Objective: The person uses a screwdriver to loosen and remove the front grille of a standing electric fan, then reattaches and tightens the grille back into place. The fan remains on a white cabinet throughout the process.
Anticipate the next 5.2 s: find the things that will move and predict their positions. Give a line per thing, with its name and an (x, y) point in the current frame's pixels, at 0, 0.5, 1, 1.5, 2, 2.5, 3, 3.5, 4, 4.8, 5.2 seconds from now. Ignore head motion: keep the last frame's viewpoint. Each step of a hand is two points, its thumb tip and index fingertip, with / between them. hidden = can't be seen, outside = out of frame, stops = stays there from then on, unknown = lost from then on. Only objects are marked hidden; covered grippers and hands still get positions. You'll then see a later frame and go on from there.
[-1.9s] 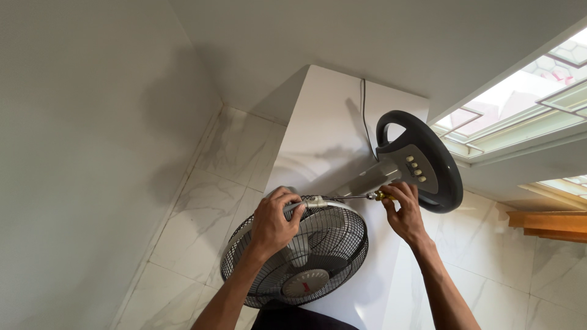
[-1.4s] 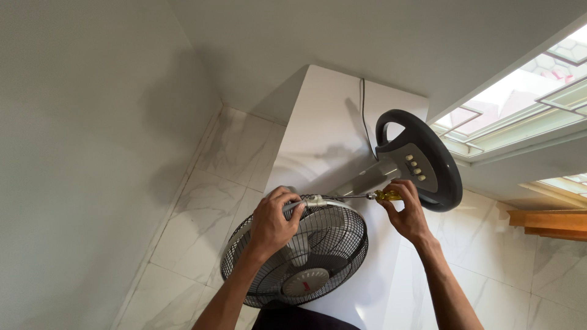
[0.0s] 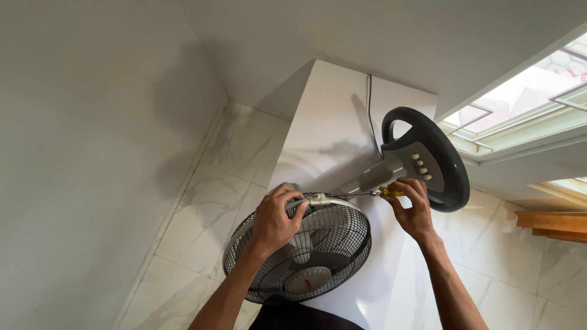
yellow-handled screwdriver: (376, 192) (376, 193) (376, 195) (376, 194) (377, 194) (377, 193) (376, 191) (380, 193) (388, 199) (390, 195) (391, 193)
right hand: (387, 198)/(391, 185) (387, 196)/(387, 183) (386, 199)/(390, 187) (387, 199)/(390, 185) (387, 199)/(393, 185) (385, 200)/(392, 186) (386, 198)/(391, 183) (389, 199)/(393, 184) (398, 205)/(402, 191) (399, 202)/(405, 190) (401, 200)/(404, 185)

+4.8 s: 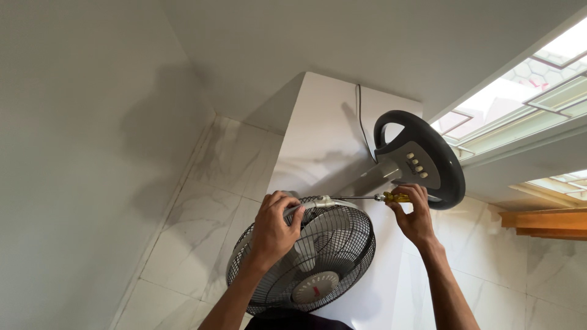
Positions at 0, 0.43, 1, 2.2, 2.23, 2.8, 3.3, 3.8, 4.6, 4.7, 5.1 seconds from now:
yellow-handled screwdriver: (380, 197) (378, 196) (380, 192) (366, 191) (367, 193) (367, 192) (375, 204) (337, 283) (335, 304) stops
left hand: (303, 209)/(297, 206) (307, 207)/(301, 206) (306, 207)/(300, 206) (293, 211)/(289, 208) (293, 212)/(288, 208) (290, 213)/(285, 210) (276, 215)/(268, 203) (307, 229)/(304, 214) (289, 228)/(285, 225) (290, 225)/(287, 223) (298, 223)/(296, 218)
right hand: (389, 204)/(394, 191) (390, 201)/(393, 187) (389, 201)/(392, 187) (377, 201)/(379, 187) (377, 201)/(379, 187) (373, 200)/(377, 188) (378, 208)/(380, 196) (331, 237)/(334, 221) (343, 231)/(348, 212) (346, 227)/(351, 209) (349, 215)/(351, 199)

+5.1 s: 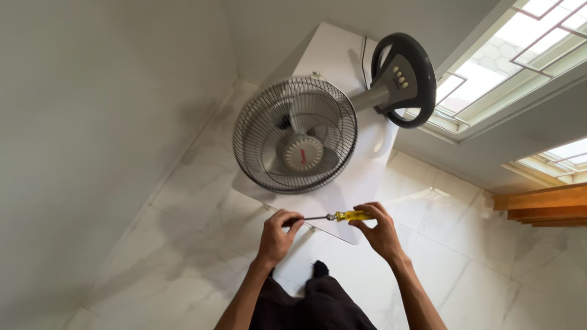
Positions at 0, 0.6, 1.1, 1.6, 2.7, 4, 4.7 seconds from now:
yellow-handled screwdriver: (332, 216) (316, 221) (301, 225) (299, 225) (357, 262) stops
round wire fan grille with plastic rim: (295, 135) (295, 135) (295, 135) (295, 135) (295, 135) (295, 135) (312, 222)
left hand: (302, 222)/(302, 218) (289, 227)/(290, 223) (286, 237)/(286, 234) (285, 237)/(285, 233) (273, 223)/(260, 213) (278, 207)/(245, 193) (332, 175)/(325, 163)
right hand: (351, 223)/(355, 209) (340, 218)/(340, 204) (329, 217)/(328, 206) (328, 220)/(328, 207) (320, 197)/(330, 171) (357, 187)/(380, 168) (354, 174)/(354, 164)

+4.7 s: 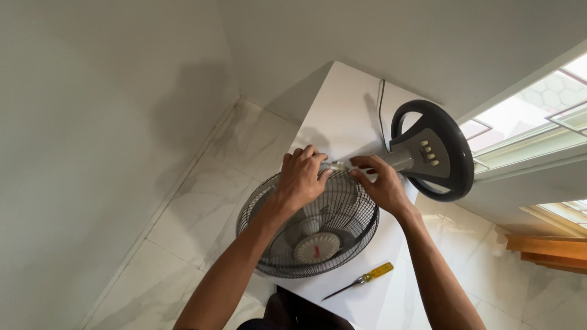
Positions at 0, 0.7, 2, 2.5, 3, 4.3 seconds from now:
round wire fan grille with plastic rim: (308, 221) (294, 253) (303, 246) (308, 246) (307, 245) (407, 205)
left hand: (330, 173)/(323, 160) (318, 229)/(309, 223) (287, 228)/(283, 220) (291, 220)/(288, 211) (278, 212)/(277, 207) (342, 223)/(337, 212)
right hand: (353, 173)/(353, 161) (327, 235)/(327, 223) (352, 231)/(353, 223) (361, 225)/(360, 214) (369, 217)/(366, 214) (344, 205)/(345, 204)

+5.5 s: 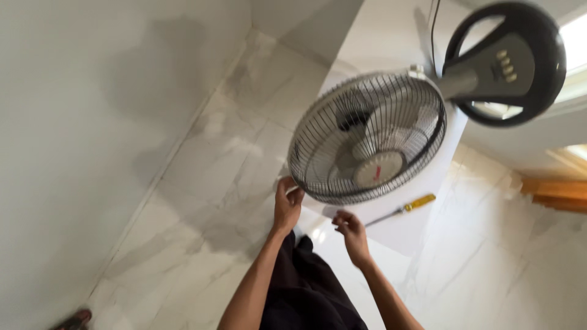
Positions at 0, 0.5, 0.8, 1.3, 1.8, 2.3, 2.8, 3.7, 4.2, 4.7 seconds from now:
round wire fan grille with plastic rim: (367, 138) (359, 134) (357, 140) (354, 146) (332, 147) (311, 131) (293, 115) (249, 129) (231, 132) (250, 150)
left hand: (302, 190)/(297, 179) (303, 198)/(294, 184) (300, 203)/(294, 190) (310, 212)/(298, 195) (307, 216)/(300, 206) (293, 199)/(285, 190) (287, 190)/(282, 181) (301, 173)/(307, 170) (301, 150)/(300, 146) (263, 96)/(262, 87)
right hand: (338, 220)/(336, 211) (339, 209)/(334, 199) (336, 209)/(330, 198) (333, 219)/(323, 213) (358, 203)/(357, 195) (344, 182)/(340, 180) (335, 170)/(332, 164) (325, 136)/(321, 131) (306, 140)/(304, 130) (316, 117)/(315, 108)

